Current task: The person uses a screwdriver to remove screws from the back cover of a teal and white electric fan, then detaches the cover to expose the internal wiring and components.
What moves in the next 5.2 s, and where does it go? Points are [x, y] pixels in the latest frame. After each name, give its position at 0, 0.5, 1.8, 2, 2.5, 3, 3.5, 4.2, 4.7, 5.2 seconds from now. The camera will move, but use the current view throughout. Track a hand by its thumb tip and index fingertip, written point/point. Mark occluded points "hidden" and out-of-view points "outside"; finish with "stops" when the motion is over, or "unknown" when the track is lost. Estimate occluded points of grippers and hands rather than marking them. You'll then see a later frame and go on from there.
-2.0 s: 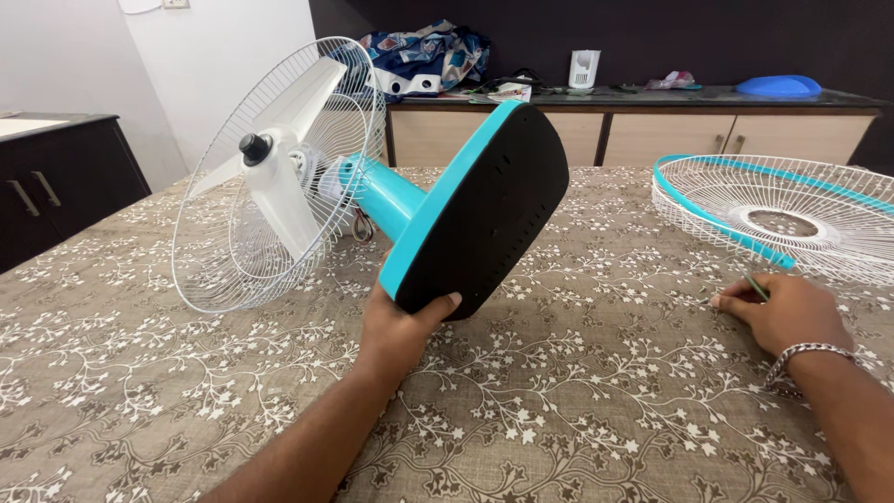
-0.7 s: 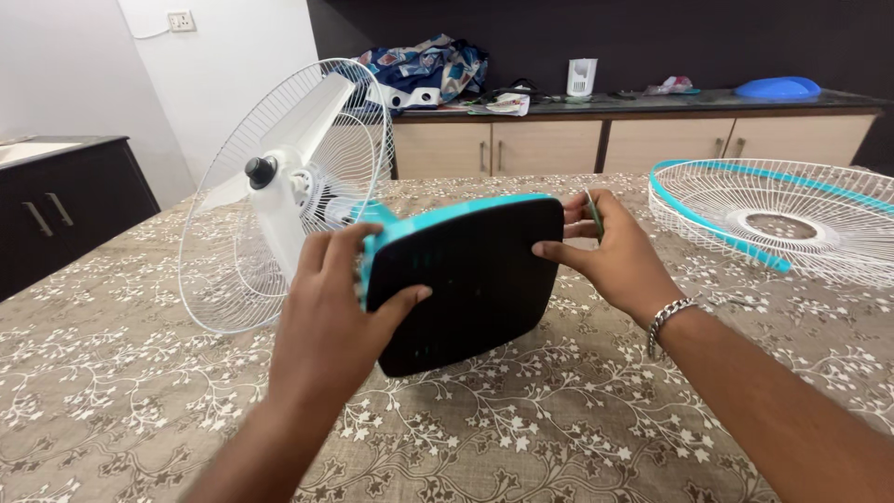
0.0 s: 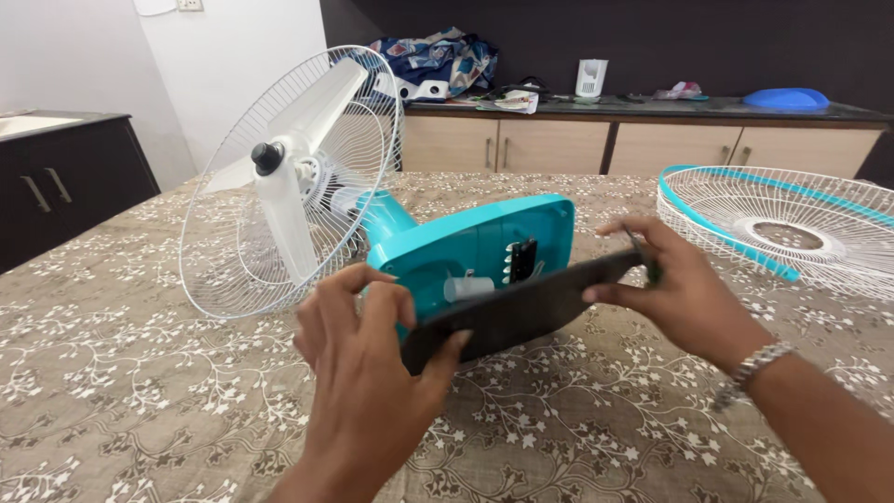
black base cover: [524, 307] [613, 410] [611, 421] stops
green screwdriver: [645, 257] [770, 407] [786, 404] stops
left hand: [454, 345]/[405, 323] [425, 246]/[445, 209] [475, 409]/[461, 391] [546, 426]/[549, 388] [573, 360]/[564, 332] [565, 343]/[550, 318] [564, 342]/[547, 316] [557, 336]/[545, 312] stops
right hand: [593, 293]/[605, 258] [747, 415]/[700, 400] [723, 342]/[730, 336] [738, 311]/[735, 289] [706, 317]/[701, 303] [709, 314]/[701, 309] [714, 322]/[701, 316] [718, 336]/[722, 325] [713, 329]/[712, 320] [664, 326]/[655, 322]

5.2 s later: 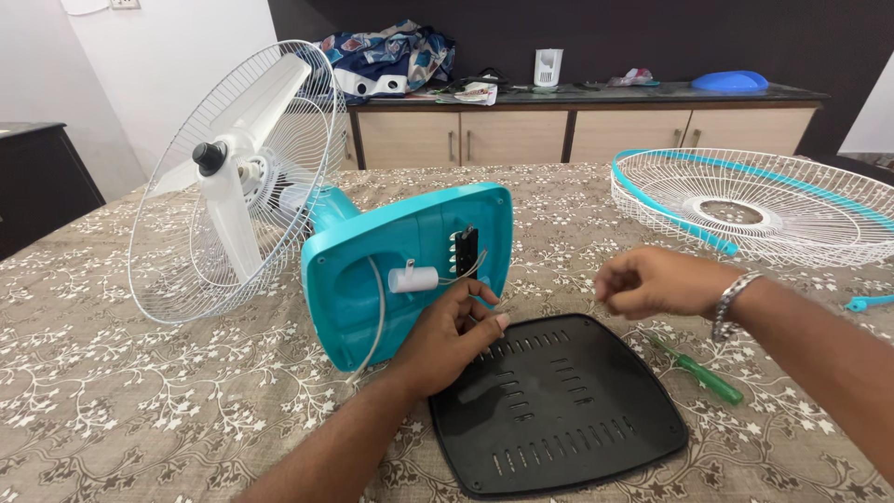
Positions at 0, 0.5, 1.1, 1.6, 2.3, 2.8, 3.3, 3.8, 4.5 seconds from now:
black base cover: [556, 404] [556, 404] [556, 404] [556, 404] [556, 404] [556, 404] [555, 404] [552, 409] [629, 382]
small silver screw: [598, 298] [586, 325] [586, 325] [586, 325] [586, 325] [586, 325] [586, 325] [586, 325] [582, 292]
small silver screw: [601, 300] [592, 334] [592, 334] [592, 334] [592, 334] [592, 334] [592, 334] [592, 334] [601, 294]
small silver screw: hidden hidden [656, 297] [665, 283] [608, 298] [587, 325] [584, 325] [584, 325] [633, 280]
left hand: [504, 323]/[494, 306] [503, 323]/[495, 308] [504, 323]/[498, 317] [505, 323]/[499, 319] [505, 320]/[498, 321] [505, 323]/[499, 323] [487, 348]/[488, 324] [473, 350]/[473, 346] [518, 309]/[529, 340]
right hand: [608, 308]/[601, 305] [621, 286]/[622, 282] [660, 302]/[666, 299] [670, 281]/[669, 277] [615, 302]/[620, 307] [583, 340]/[580, 323] [640, 372]/[652, 348] [637, 374]/[656, 386] [700, 254]/[688, 286]

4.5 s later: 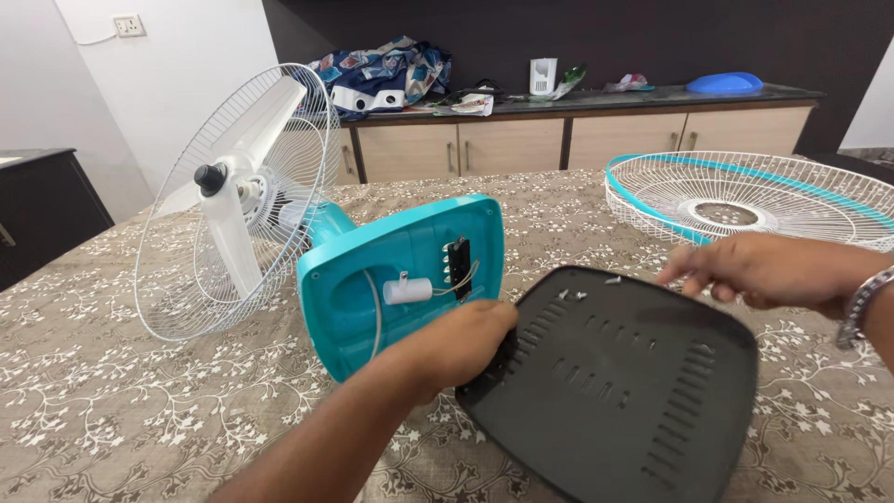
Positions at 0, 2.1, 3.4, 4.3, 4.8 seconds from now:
black base cover: [615, 380] outside stops
green screwdriver: hidden [679, 404] [424, 346] [391, 355] [397, 352]
right hand: [682, 253]/[675, 284] [665, 377]/[695, 369] [456, 314]/[430, 337] [427, 317]/[397, 333] [433, 317]/[401, 332]

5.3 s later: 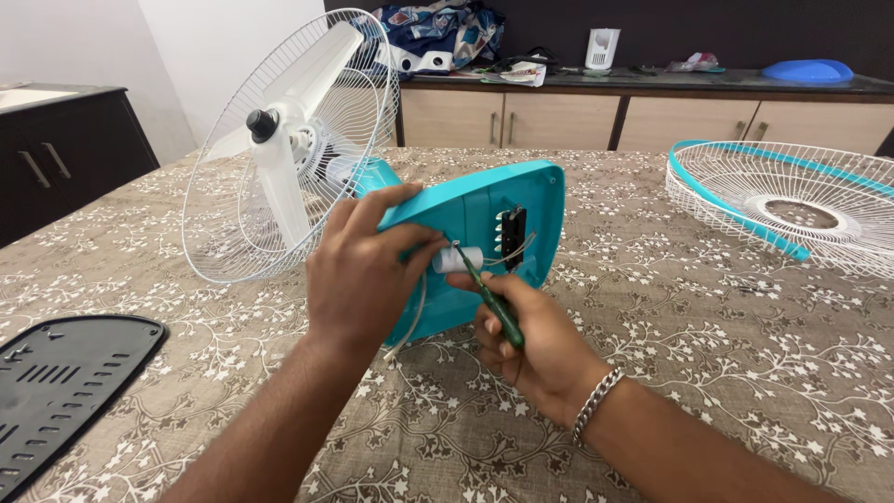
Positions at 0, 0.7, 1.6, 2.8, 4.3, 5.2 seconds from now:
teal and white table fan: [373, 179] [372, 179] [375, 180] [392, 171] stops
green screwdriver: [490, 298] [478, 278] [504, 301] [479, 284] [477, 279] [472, 286]
left hand: [442, 245]/[432, 235] [446, 263]/[455, 236] [371, 211]/[356, 155] [356, 125]/[356, 123] [445, 255]/[451, 232] [445, 252]/[447, 234]
right hand: [492, 276]/[451, 283] [480, 273]/[465, 291] [489, 266]/[465, 296] [478, 256]/[443, 281] [475, 262]/[443, 271] [478, 264]/[452, 278]

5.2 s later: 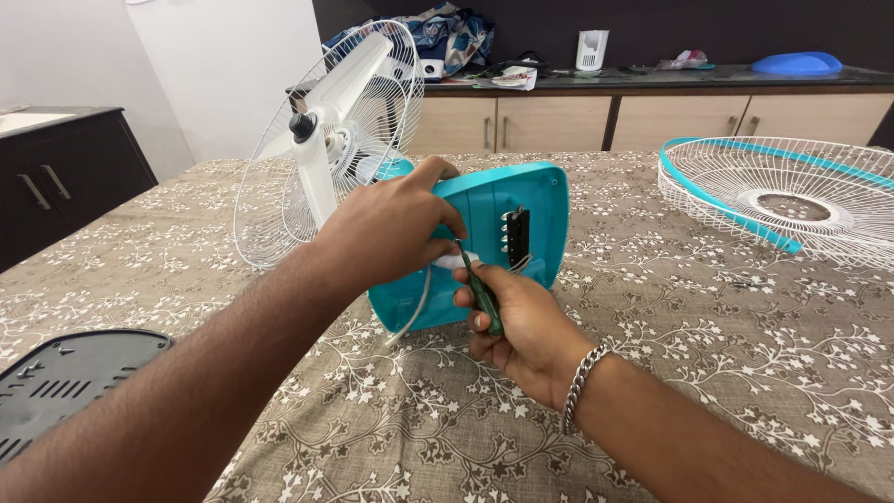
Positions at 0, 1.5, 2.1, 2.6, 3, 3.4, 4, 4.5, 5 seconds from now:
right hand: [484, 267]/[459, 282] [474, 264]/[461, 273] [493, 273]/[455, 271] [481, 268]/[454, 283] [465, 271]/[453, 283] [478, 262]/[467, 275] [475, 264]/[459, 278] [464, 259]/[454, 271] [460, 259]/[456, 273]

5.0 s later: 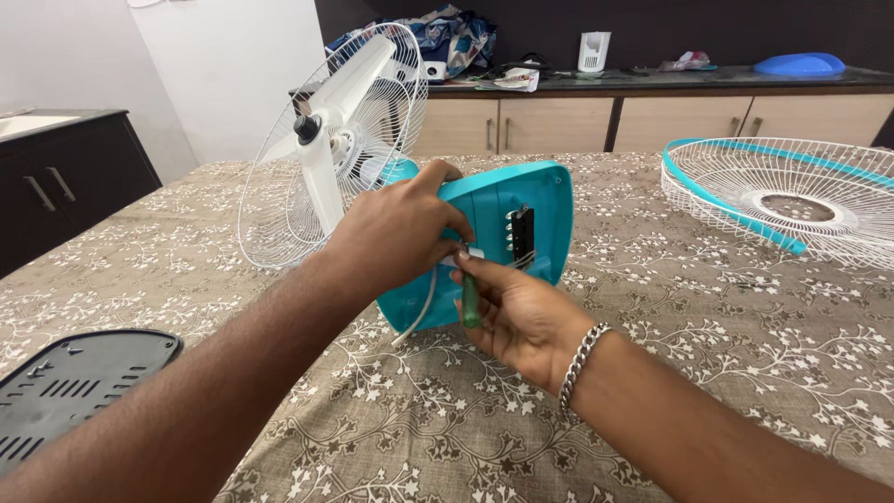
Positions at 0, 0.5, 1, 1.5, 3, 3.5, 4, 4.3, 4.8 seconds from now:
green screwdriver: [468, 291] [523, 268] [512, 276] [509, 272] [484, 309] [561, 277] [561, 256] [577, 243] [573, 245]
white cylindrical capacitor: [464, 256] [472, 253] [478, 258] [484, 274] [454, 331] [477, 328] stops
left hand: [458, 263]/[461, 241] [460, 255]/[460, 240] [460, 261]/[463, 244] [468, 274]/[463, 259] [251, 290]/[248, 280] [486, 234]/[501, 208] [522, 222]/[532, 205] [524, 218]/[532, 201] [518, 218]/[533, 198]
right hand: [466, 258]/[461, 272] [484, 273]/[493, 270] [473, 275]/[514, 243] [467, 280]/[475, 270] [462, 319]/[468, 304] [551, 262]/[531, 251] [565, 230]/[529, 230] [579, 215]/[544, 225] [574, 224]/[534, 229]

